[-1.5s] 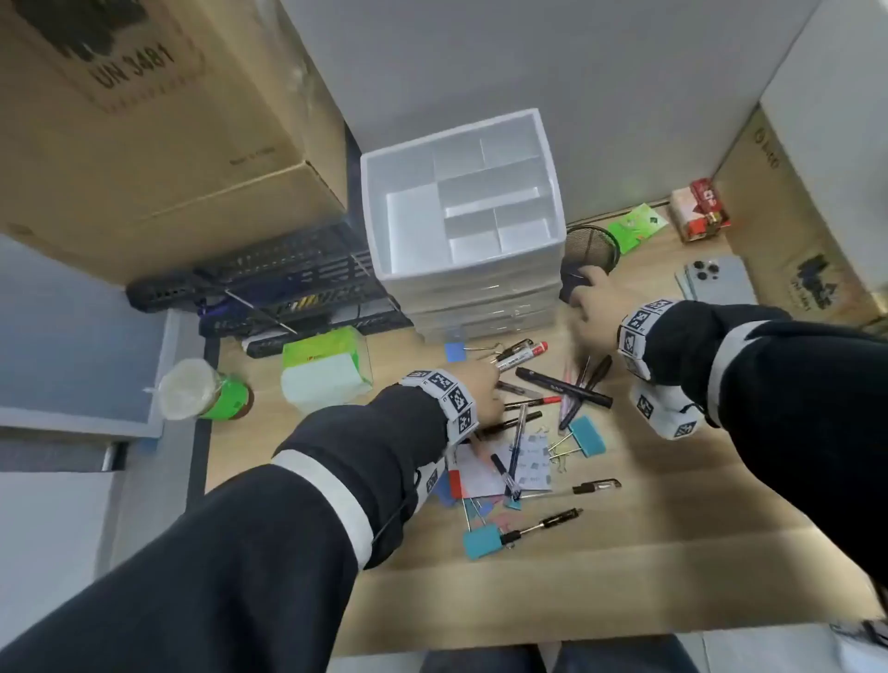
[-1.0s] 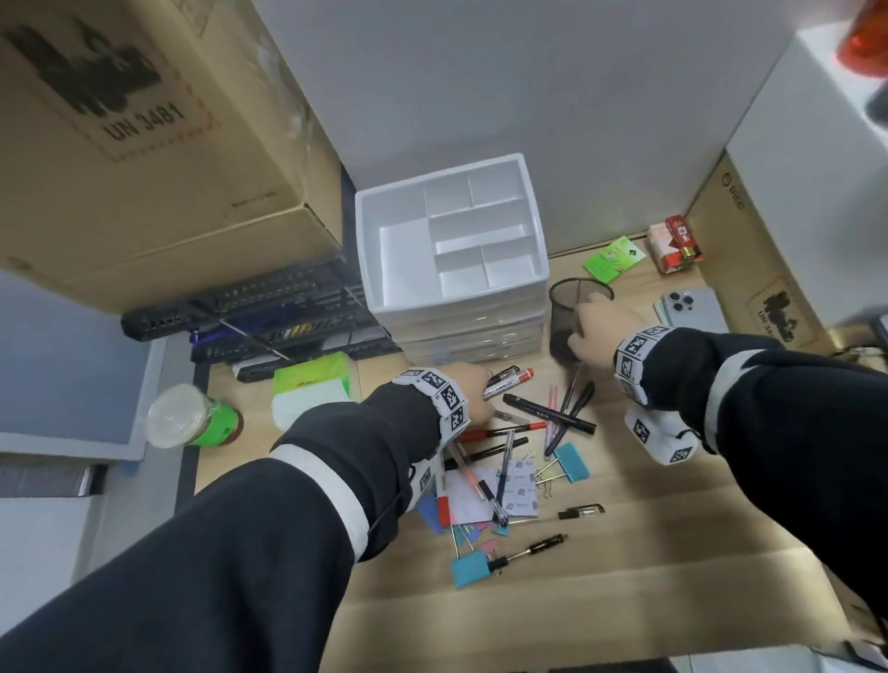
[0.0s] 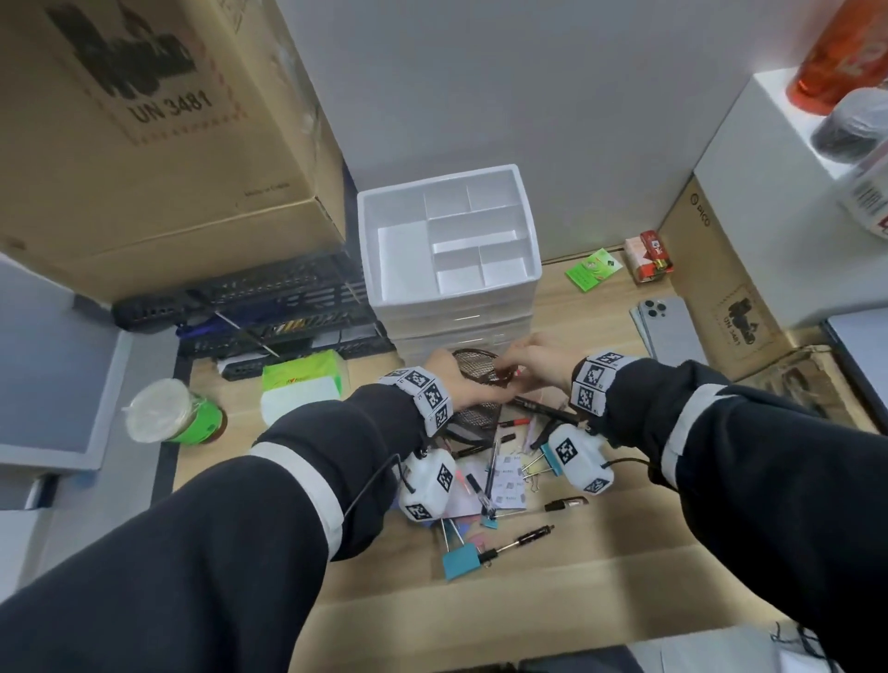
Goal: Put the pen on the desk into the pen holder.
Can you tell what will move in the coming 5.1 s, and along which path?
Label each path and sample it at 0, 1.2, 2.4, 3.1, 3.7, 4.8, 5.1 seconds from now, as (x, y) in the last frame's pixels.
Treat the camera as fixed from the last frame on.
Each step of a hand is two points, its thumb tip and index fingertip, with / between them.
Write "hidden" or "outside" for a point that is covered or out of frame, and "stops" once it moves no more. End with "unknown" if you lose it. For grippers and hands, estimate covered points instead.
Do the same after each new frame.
black mesh pen holder: (473, 395) (424, 432) (453, 421) (440, 407) (393, 424) stops
bunch of black pens: (547, 411) (522, 416) (472, 372) (457, 400) (410, 415) stops
bunch of red and black pens: (505, 429) (505, 429) (505, 429) (505, 429) (464, 438) (473, 433) (482, 426)
left hand: (527, 395)/(467, 374) (451, 449)/(420, 409) (459, 458)/(444, 389) (438, 447)/(433, 376) (394, 462)/(387, 399) (396, 464)/(386, 396) (404, 464)/(391, 398)
right hand: (492, 363)/(498, 367) (551, 425)/(545, 419) (440, 408)/(455, 400) (481, 362)/(478, 361) (496, 462)/(475, 463) (499, 441)/(495, 431) (505, 444)/(505, 430)

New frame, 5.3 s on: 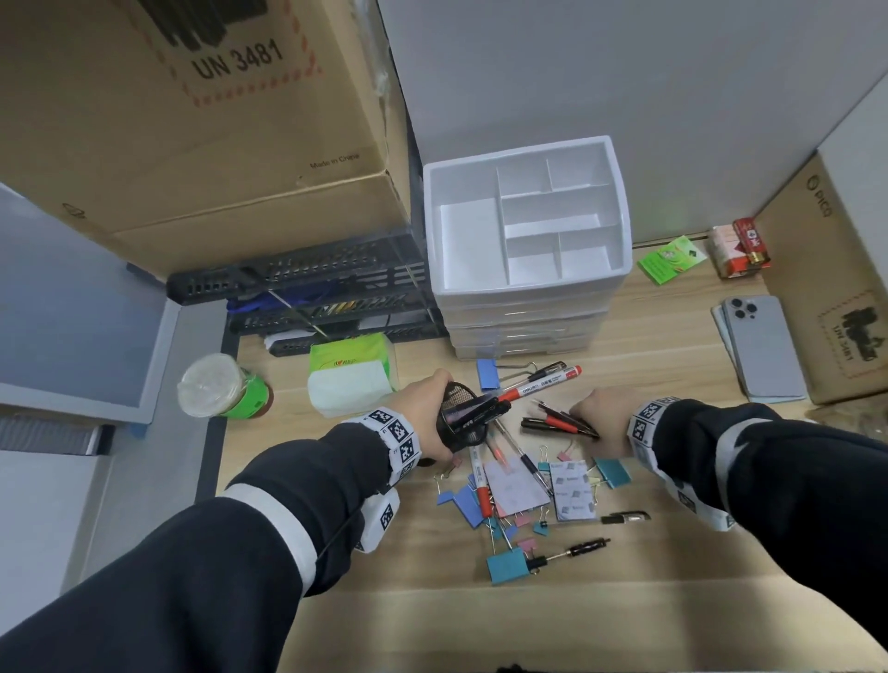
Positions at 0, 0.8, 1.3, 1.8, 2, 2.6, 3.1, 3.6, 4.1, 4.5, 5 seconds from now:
black mesh pen holder: (459, 419) (459, 435) (458, 436) (429, 430) (400, 429) (368, 450) (354, 443) (344, 446) (375, 449) (410, 444) (408, 443)
bunch of black pens: (476, 412) (470, 420) (459, 410) (434, 399) (403, 400) (367, 419) (355, 408) (343, 413) (374, 417) (407, 411) (373, 421)
bunch of red and black pens: (559, 422) (490, 441) (471, 437) (459, 416) (430, 414) (395, 429) (381, 417) (372, 420) (401, 424) (432, 428) (398, 436)
white marker with red cap: (541, 383) (541, 383) (541, 383) (497, 407) (519, 393) (506, 400) (505, 414) (481, 423) (472, 397) (454, 364) (415, 414)
pale pink pen: (495, 447) (495, 447) (495, 447) (495, 447) (495, 447) (495, 447) (495, 447) (477, 419) (458, 390) (447, 335) (391, 388)
left hand: (458, 464)/(450, 393) (450, 480)/(450, 409) (460, 478)/(452, 414) (434, 467)/(420, 400) (406, 461)/(389, 394) (378, 478)/(355, 414) (372, 472)/(342, 407) (358, 474)/(328, 414) (390, 482)/(362, 420) (423, 480)/(394, 409) (426, 471)/(400, 410)
right hand: (586, 440)/(587, 436) (503, 439)/(519, 419) (492, 447)/(478, 420) (510, 414)/(485, 380) (559, 390)/(534, 377) (512, 402)/(520, 400) (513, 433)/(521, 419) (485, 445)/(497, 437) (463, 409)/(485, 420) (440, 324)/(431, 348) (392, 406)/(403, 402)

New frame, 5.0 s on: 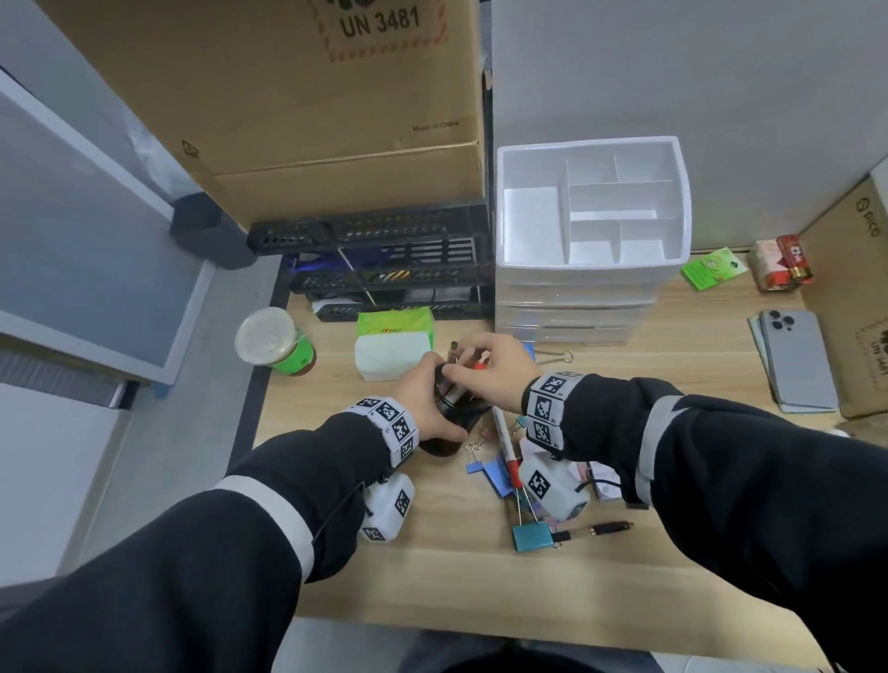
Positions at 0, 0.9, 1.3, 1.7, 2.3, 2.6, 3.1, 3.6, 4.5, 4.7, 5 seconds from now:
black mesh pen holder: (452, 407) (366, 434) (386, 429) (415, 416) (457, 413) (485, 413) (491, 422) (478, 423) stops
bunch of black pens: (419, 384) (361, 396) (386, 388) (418, 374) (461, 370) (492, 369) (500, 379) (487, 381) stops
bunch of red and black pens: (447, 396) (393, 405) (416, 399) (446, 390) (488, 389) (520, 390) (528, 401) (515, 402) (512, 396) stops
white marker with red cap: (472, 372) (377, 426) (400, 420) (431, 409) (473, 405) (504, 406) (511, 418) (497, 419) stops
pale pink pen: (449, 348) (362, 416) (384, 409) (414, 396) (454, 390) (483, 388) (490, 397) (476, 400) stops
white marker with red cap: (506, 447) hidden hidden (513, 440) (567, 393) (625, 440) (601, 496) (569, 513) (597, 459) (585, 442) (592, 413)
clear pen with black cap: (643, 504) (643, 504) (643, 504) (643, 504) (643, 504) (643, 504) hidden hidden (611, 444) (608, 429) (627, 402)
black retractable pen: (594, 530) (594, 530) (594, 530) (594, 530) (594, 530) (594, 530) (594, 530) (579, 533) (601, 486) (586, 459) (592, 429)
left hand: (467, 434)/(447, 376) (380, 464)/(353, 408) (399, 455)/(378, 398) (426, 445)/(406, 386) (466, 444)/(447, 382) (493, 446)/(476, 380) (501, 457)/(484, 389) (487, 457)/(471, 391) stops
right hand: (447, 366)/(455, 364) (431, 427)/(414, 405) (459, 413)/(462, 398) (497, 417)/(514, 406) (565, 408)/(580, 415) (640, 466)/(644, 468) (632, 513)/(632, 506) (600, 542)/(587, 514) (609, 506)/(618, 494) (588, 480)/(595, 476) (592, 451)/(591, 448)

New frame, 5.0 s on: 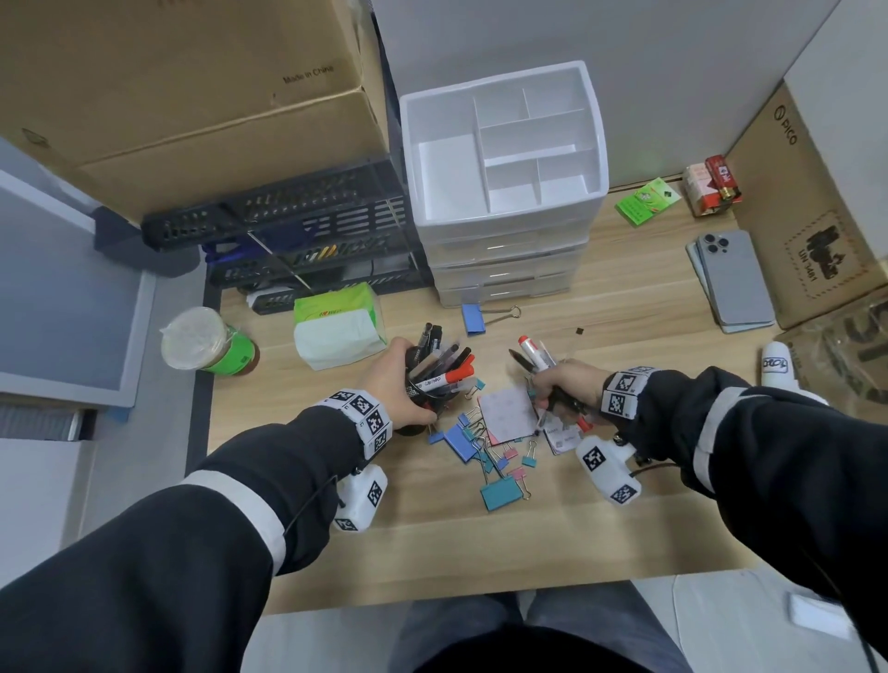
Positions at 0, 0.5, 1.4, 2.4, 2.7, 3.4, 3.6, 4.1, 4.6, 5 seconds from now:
black mesh pen holder: (427, 389) (447, 379) (451, 378) (450, 379) (451, 379) (455, 382) (451, 382) (449, 380) (455, 370) (469, 363)
bunch of black pens: (429, 343) (450, 333) (452, 328) (451, 329) (449, 330) (447, 328) (446, 327) (445, 326) (453, 319) (469, 310)
white marker with red cap: (444, 379) (465, 371) (466, 367) (463, 371) (466, 370) hidden hidden hidden hidden (479, 346)
pale pink pen: (423, 365) (445, 357) (445, 349) (444, 350) (445, 351) hidden hidden hidden hidden hidden
white marker with red cap: (541, 364) (510, 317) (500, 310) (503, 309) (491, 298) (456, 302) (456, 329) (460, 340) (458, 354) (476, 338)
clear pen with black cap: (572, 347) (548, 299) (526, 288) (530, 292) hidden hidden hidden hidden hidden hidden
black retractable pen: (544, 380) (505, 314) (510, 292) (518, 294) (513, 282) (483, 295) hidden hidden hidden hidden
left hand: (440, 420)/(416, 357) (461, 414)/(436, 351) (467, 407)/(441, 348) (465, 410)/(439, 350) (466, 411)/(440, 350) (471, 411)/(442, 353) (468, 411)/(437, 352) (464, 404)/(435, 345) (469, 405)/(443, 345) (484, 396)/(458, 334)
right hand: (543, 401)/(542, 398) (492, 341)/(502, 332) (482, 318)/(486, 319) (486, 331)/(492, 327) (480, 318)/(486, 319) (438, 308)/(456, 328) (440, 340)/(451, 330) (465, 318)/(466, 316) (451, 328)/(453, 287) (486, 272)/(485, 258)

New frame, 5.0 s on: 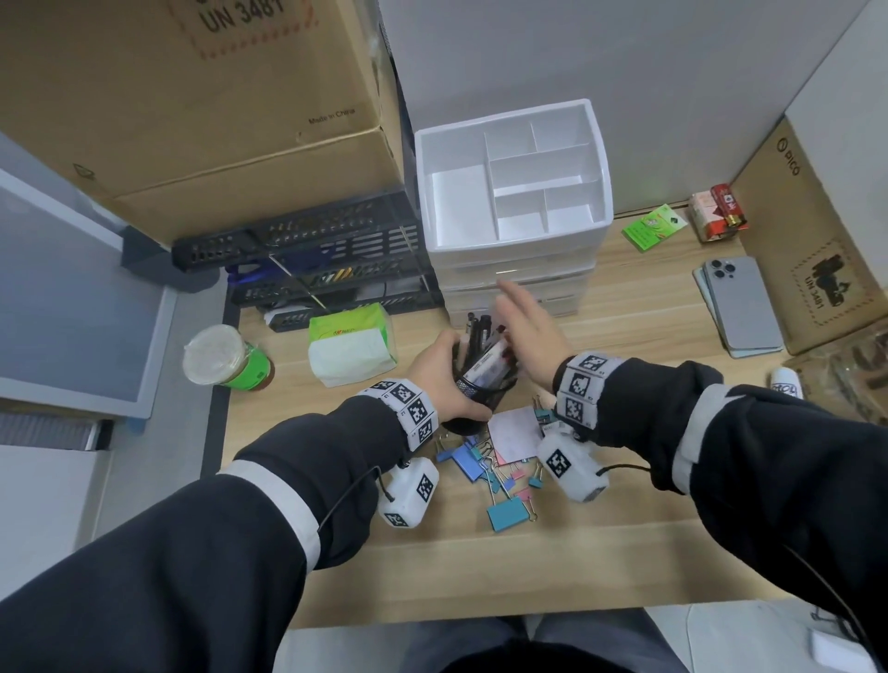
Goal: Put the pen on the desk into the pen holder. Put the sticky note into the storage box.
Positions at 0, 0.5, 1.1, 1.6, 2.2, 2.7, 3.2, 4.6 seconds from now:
black mesh pen holder: (477, 383) (493, 383) (551, 377) (653, 275) (622, 229) (616, 244) stops
bunch of black pens: (477, 332) (490, 328) (549, 322) (659, 234) (614, 204) stops
white marker with red cap: (487, 368) (510, 358) (566, 351) (668, 268) (631, 235) stops
white marker with red cap: (484, 359) (501, 352) (556, 345) (654, 265) (619, 232) stops
pale pink sticky note pad: (515, 434) (515, 434) (515, 434) (515, 434) (515, 434) (515, 434) (521, 435) (517, 358)
sticky note pad with printed back: hidden (566, 446) (566, 446) (566, 446) (566, 446) (566, 446) (567, 447) (539, 356)
left hand: (491, 416)/(467, 355) (505, 410)/(480, 348) (551, 407)/(533, 339) (524, 360)/(505, 332) (502, 362)/(490, 354) (508, 410)/(494, 383) (504, 429)/(505, 402) (517, 358)/(508, 350)
right hand: (494, 297)/(494, 282) (527, 408)/(517, 370) (543, 391)/(538, 361) (617, 305)/(646, 277) (592, 262)/(632, 226) (578, 364)/(581, 350) (561, 443)/(551, 411) (539, 333)/(538, 328)

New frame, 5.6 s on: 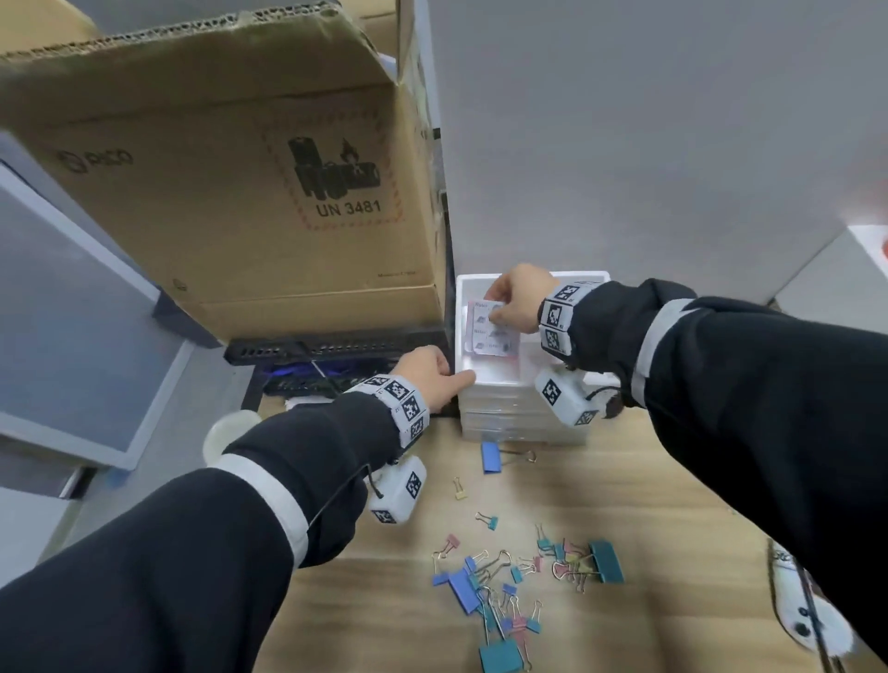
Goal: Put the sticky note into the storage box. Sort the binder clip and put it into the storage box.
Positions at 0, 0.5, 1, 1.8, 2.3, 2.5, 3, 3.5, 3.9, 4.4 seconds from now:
pale pink sticky note pad: (505, 333) (483, 339) (481, 338) (500, 327) stops
large teal binder clip: (605, 562) (605, 562) (605, 562) (605, 562) (602, 564) (599, 567) (572, 552) (553, 554) (534, 545) (530, 536)
large blue binder clip: (465, 591) (465, 591) (465, 591) (465, 591) (465, 591) (468, 596) (475, 593) (483, 590) (479, 566) (474, 552)
bunch of small colored binder clips: (563, 558) (563, 558) (563, 558) (563, 558) (563, 558) (563, 558) (556, 553) (549, 562) (532, 565) (525, 554)
left hand: (477, 375)/(449, 377) (464, 368)/(450, 382) (465, 367)/(452, 381) (472, 445)/(449, 448) (486, 532)/(476, 503) (491, 587)/(474, 562) (472, 609)/(461, 557) (482, 603)/(475, 589) (486, 555)/(476, 565) (475, 535)/(473, 562)
right hand: (494, 314)/(486, 308) (485, 339)/(494, 325) (504, 344)/(501, 336) (491, 409)/(492, 412) (602, 597)/(584, 540) (606, 578)/(586, 538) (575, 579)/(580, 572) (550, 570)/(562, 573) (523, 581)/(519, 559) (520, 571)/(519, 565)

